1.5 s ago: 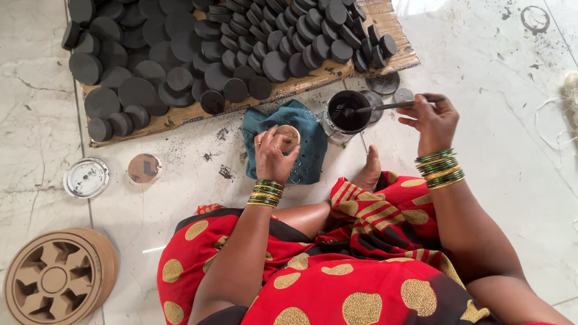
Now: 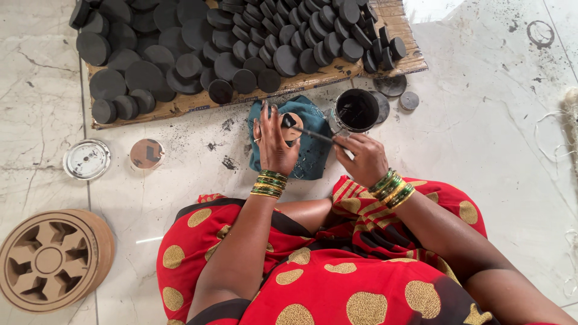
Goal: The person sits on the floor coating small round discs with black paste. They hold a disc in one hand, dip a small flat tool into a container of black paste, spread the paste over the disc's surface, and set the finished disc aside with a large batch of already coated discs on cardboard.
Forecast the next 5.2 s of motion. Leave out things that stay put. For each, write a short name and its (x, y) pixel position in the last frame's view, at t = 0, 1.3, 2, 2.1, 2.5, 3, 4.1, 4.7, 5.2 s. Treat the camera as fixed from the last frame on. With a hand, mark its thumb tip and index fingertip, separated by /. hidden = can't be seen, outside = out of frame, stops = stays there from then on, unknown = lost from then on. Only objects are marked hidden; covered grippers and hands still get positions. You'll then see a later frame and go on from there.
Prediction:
thin black-coated brush tool: (318, 135) (328, 131) (321, 138) (324, 131) (321, 143) (319, 139) (325, 131) (334, 132) (327, 134)
right hand: (337, 147)/(336, 138) (347, 143)/(347, 133) (335, 148)/(336, 137) (338, 145)/(338, 134) (340, 152)/(341, 145) (335, 150)/(336, 141) (338, 143)/(341, 134) (345, 141)/(347, 132) (344, 146)/(346, 136)

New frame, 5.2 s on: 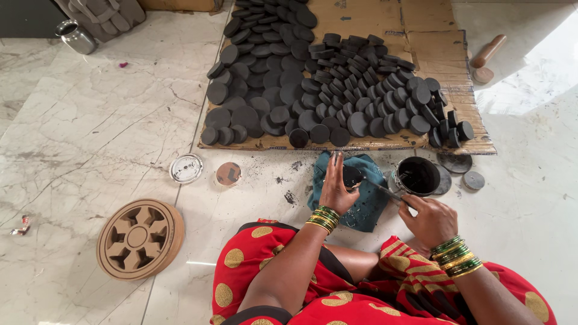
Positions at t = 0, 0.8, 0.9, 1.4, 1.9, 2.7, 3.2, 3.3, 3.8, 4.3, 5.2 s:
small round disc: (351, 176) (349, 176) (349, 176) (348, 176) (349, 174) (358, 194) (344, 195) (338, 193) (335, 183) (341, 183) (341, 185)
thin black-coated brush tool: (387, 190) (386, 187) (387, 191) (390, 190) (400, 182) (408, 196) (410, 191) (411, 193) (387, 180) (385, 186) (382, 197)
left hand: (357, 187)/(340, 151) (357, 187)/(336, 150) (356, 187)/(335, 150) (355, 186)/(335, 150) (355, 185)/(336, 150) (364, 203)/(349, 167) (354, 205)/(329, 168) (349, 203)/(320, 166) (346, 190)/(318, 157) (347, 192)/(330, 158) (345, 194)/(331, 160)
right hand: (402, 205)/(404, 197) (405, 203)/(407, 194) (403, 204)/(405, 196) (404, 203)/(407, 195) (415, 194)/(416, 189) (414, 206)/(418, 198) (420, 204)/(417, 198) (419, 201)/(418, 198) (403, 197)/(399, 189) (403, 194)/(398, 202) (396, 213)/(397, 202)

